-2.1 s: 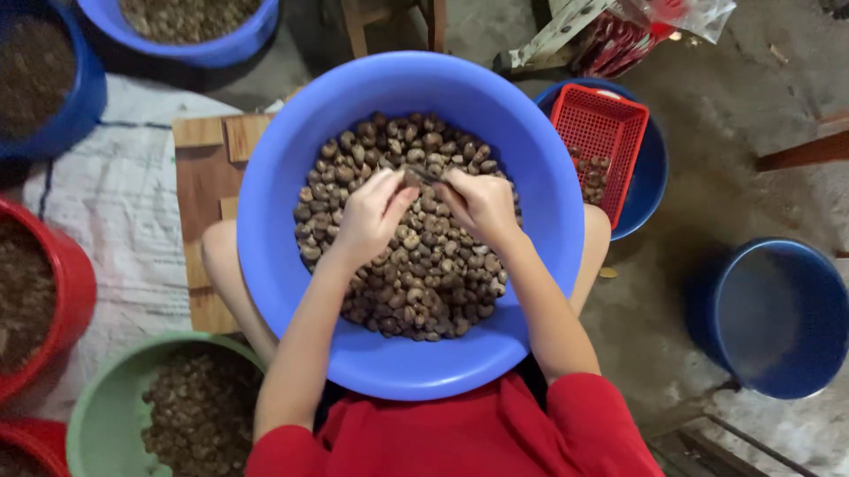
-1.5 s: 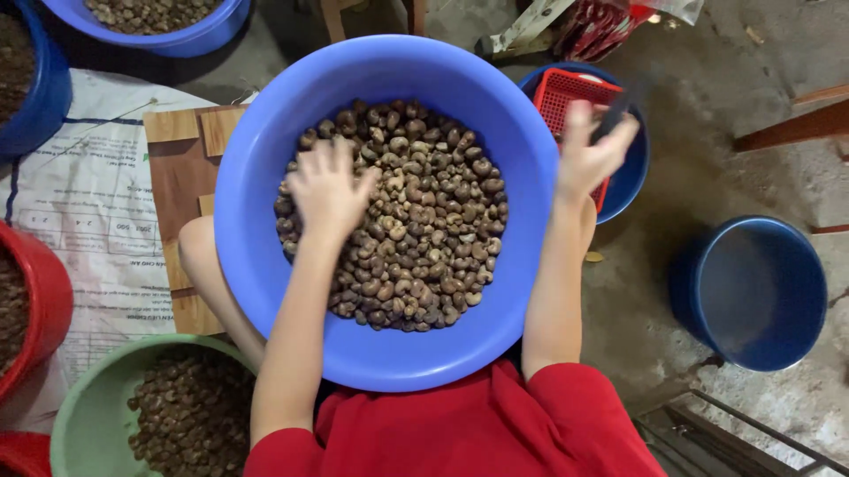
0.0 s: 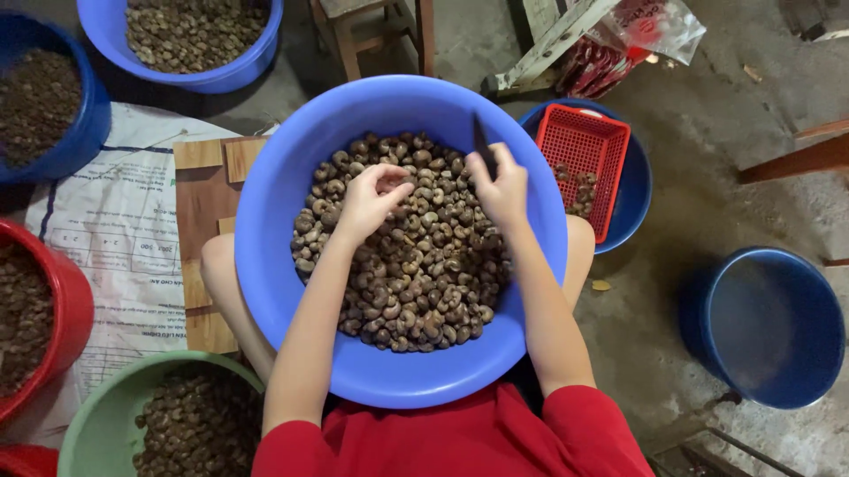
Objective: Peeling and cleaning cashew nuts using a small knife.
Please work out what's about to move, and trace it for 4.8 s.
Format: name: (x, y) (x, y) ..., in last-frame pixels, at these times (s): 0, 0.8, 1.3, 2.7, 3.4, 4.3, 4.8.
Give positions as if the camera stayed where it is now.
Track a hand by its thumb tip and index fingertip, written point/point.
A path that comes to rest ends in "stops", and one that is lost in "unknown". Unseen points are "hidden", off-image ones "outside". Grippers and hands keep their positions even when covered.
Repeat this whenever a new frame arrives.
small dark-bladed knife: (483, 148) (436, 175) (431, 174) (433, 184) (444, 190) (455, 170) (441, 178)
brown cashew nut: (397, 180) (399, 172) (396, 172) (408, 177) (405, 181) (425, 189) (412, 182)
left hand: (411, 190)/(405, 176) (399, 186)/(396, 168) (393, 183)/(390, 168) (410, 189)/(419, 183) (406, 196)/(400, 181) (425, 201)/(428, 190) (411, 193)/(404, 187)
right hand: (469, 155)/(472, 157) (444, 177)/(447, 175) (442, 182)/(443, 180) (436, 190)/(440, 194) (446, 191)/(449, 190) (446, 182)/(440, 184) (443, 186)/(454, 189)

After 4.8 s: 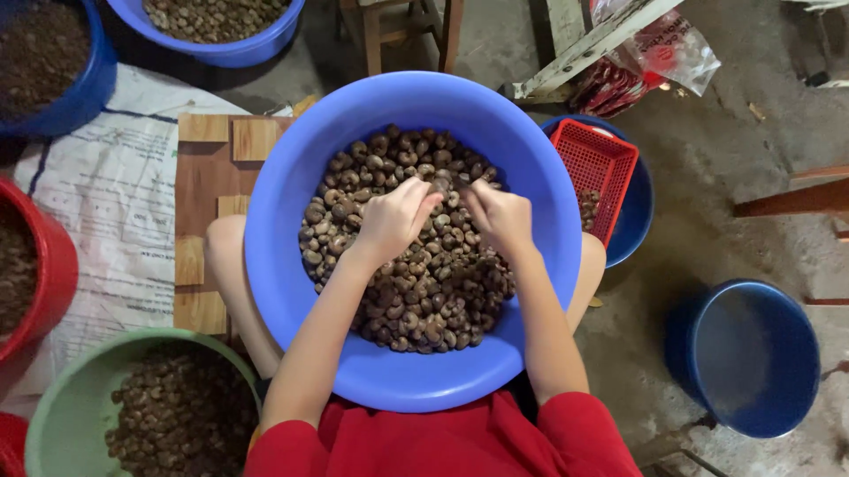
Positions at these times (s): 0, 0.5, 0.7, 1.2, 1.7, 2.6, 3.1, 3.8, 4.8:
small dark-bladed knife: (463, 184) (480, 179) (580, 166) (476, 160) (443, 169) (452, 187) (461, 192) (483, 187) (459, 199)
brown cashew nut: (439, 187) (460, 203) hidden hidden hidden hidden hidden hidden hidden
brown cashew nut: hidden hidden hidden hidden hidden (425, 182) (429, 189) (461, 210) (439, 191)
left hand: (439, 198)/(429, 191) (464, 218)/(454, 214) (434, 192)/(423, 179) (436, 214)/(439, 209) (433, 225)/(427, 212) (423, 192)/(420, 179) (430, 200)/(427, 183) (460, 222)/(462, 209) (442, 205)/(445, 195)
right hand: (465, 193)/(474, 196) (456, 205)/(462, 194) (543, 160)/(559, 157) (463, 170)/(476, 154) (428, 179)/(438, 156) (453, 200)/(449, 195) (472, 207)/(474, 204) (467, 201)/(461, 203) (461, 205)/(464, 211)

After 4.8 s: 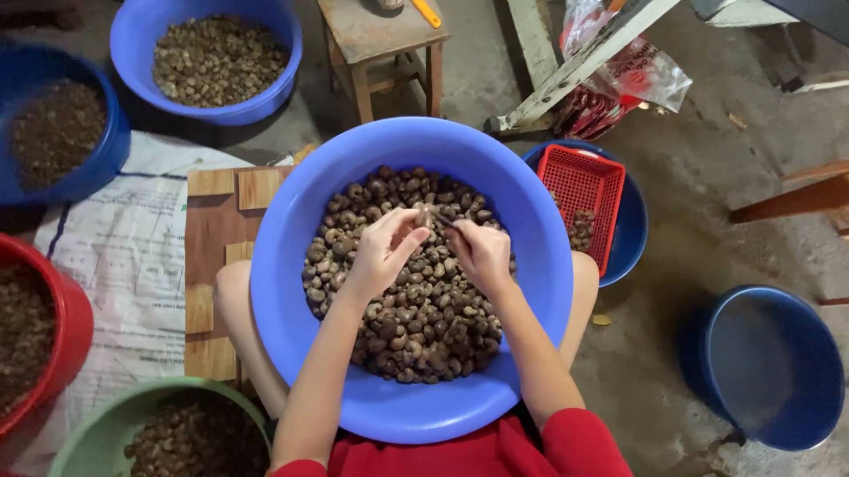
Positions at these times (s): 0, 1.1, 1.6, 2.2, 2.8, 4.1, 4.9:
small dark-bladed knife: (447, 223) (442, 227) (528, 196) (476, 200) (444, 217) (458, 198) (490, 194)
brown cashew nut: hidden hidden hidden (418, 223) (418, 214) (432, 216) (464, 237)
left hand: (427, 229)/(429, 219) (429, 236)/(423, 222) (424, 246)/(410, 236) (425, 235)/(422, 218) (421, 225)/(419, 206) (424, 219)/(436, 221) (443, 256)/(441, 244)
right hand: (449, 228)/(453, 233) (444, 234)/(454, 238) (493, 196)/(501, 199) (463, 214)/(460, 211) (445, 231)/(447, 223) (460, 213)/(451, 211) (492, 212)/(496, 204)

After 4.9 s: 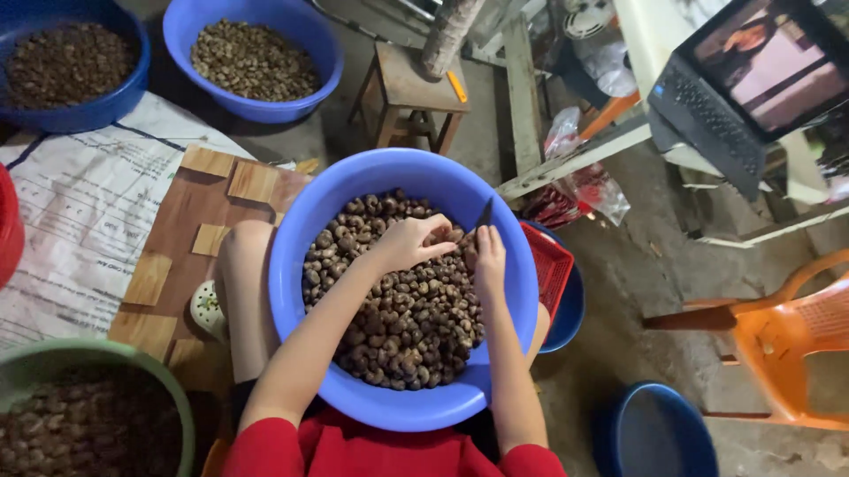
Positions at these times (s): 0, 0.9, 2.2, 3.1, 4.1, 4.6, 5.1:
small dark-bladed knife: (484, 219) (480, 221) (580, 243) (473, 213) (469, 227) (469, 224) (480, 223)
brown cashew nut: (460, 242) (455, 222) hidden hidden hidden hidden hidden
left hand: (450, 246)/(448, 238) (462, 233)/(459, 221) (377, 259)/(374, 254) (446, 233)/(451, 232) (455, 222)/(445, 214) (451, 221)/(447, 220) (458, 237)/(457, 226)
right hand: (484, 231)/(484, 230) (485, 232)/(471, 241) (563, 232)/(569, 240) (461, 227)/(457, 228) (474, 234)/(472, 234) (469, 232)/(467, 236) (468, 233)/(464, 232)

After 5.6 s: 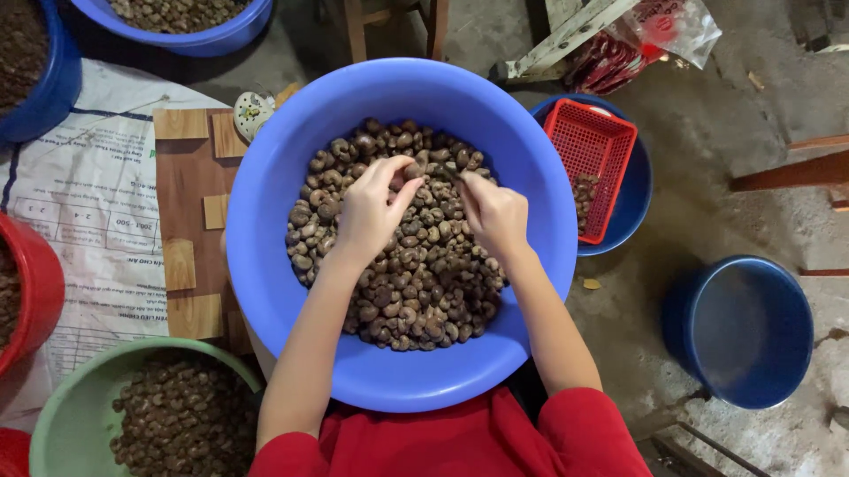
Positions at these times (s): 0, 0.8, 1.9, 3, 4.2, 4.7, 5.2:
small dark-bladed knife: (451, 176) (476, 169) (437, 185) (498, 172) (469, 187) (458, 191) (472, 172)
brown cashew nut: (413, 171) (432, 195) (414, 178) hidden hidden hidden hidden
brown cashew nut: hidden hidden hidden (430, 177) (427, 178) (429, 180) (454, 197)
left hand: (417, 179)/(411, 161) (434, 206)/(434, 186) (420, 185)/(412, 173) (426, 186)/(437, 172) (425, 188)/(430, 207) (428, 187)/(426, 187) (447, 208)/(443, 188)
right hand: (462, 183)/(460, 176) (457, 186)/(466, 174) (444, 198)/(457, 206) (487, 176)/(489, 177) (471, 193)/(474, 195) (462, 197)/(471, 200) (473, 183)/(474, 198)

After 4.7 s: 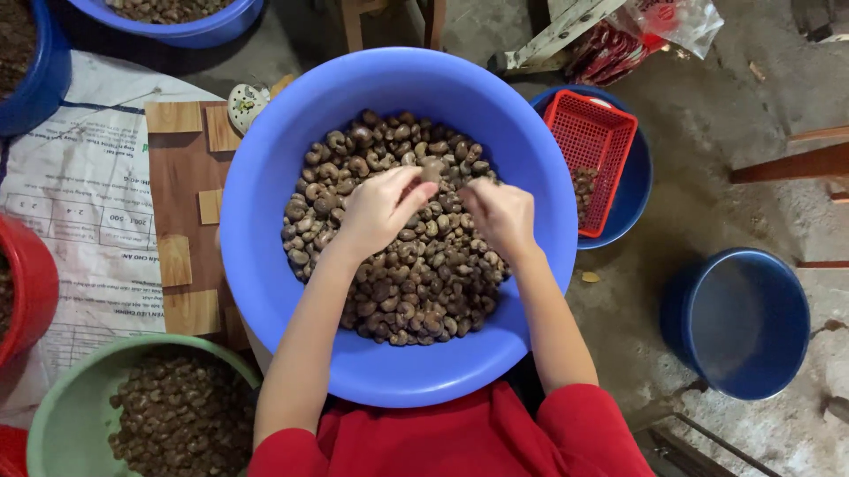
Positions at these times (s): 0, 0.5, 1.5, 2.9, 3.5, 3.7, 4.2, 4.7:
small dark-bladed knife: (459, 184) (473, 166) (460, 173) (472, 161) (457, 169) (450, 173) (497, 161) (630, 149)
brown cashew nut: (430, 174) (454, 191) (407, 160) (451, 184) (430, 173) (431, 174) (468, 194) hidden
left hand: (429, 181)/(426, 181) (448, 202)/(444, 182) (409, 168)/(406, 149) (454, 199)/(456, 177) (437, 187)/(430, 178) (435, 186)/(424, 172) (466, 209)/(457, 193) (367, 183)/(330, 163)
right hand: (463, 191)/(472, 193) (474, 177)/(475, 192) (463, 185)/(466, 182) (465, 185)/(459, 176) (461, 181)/(468, 180) (459, 184)/(466, 184) (478, 179)/(475, 171) (593, 135)/(609, 139)

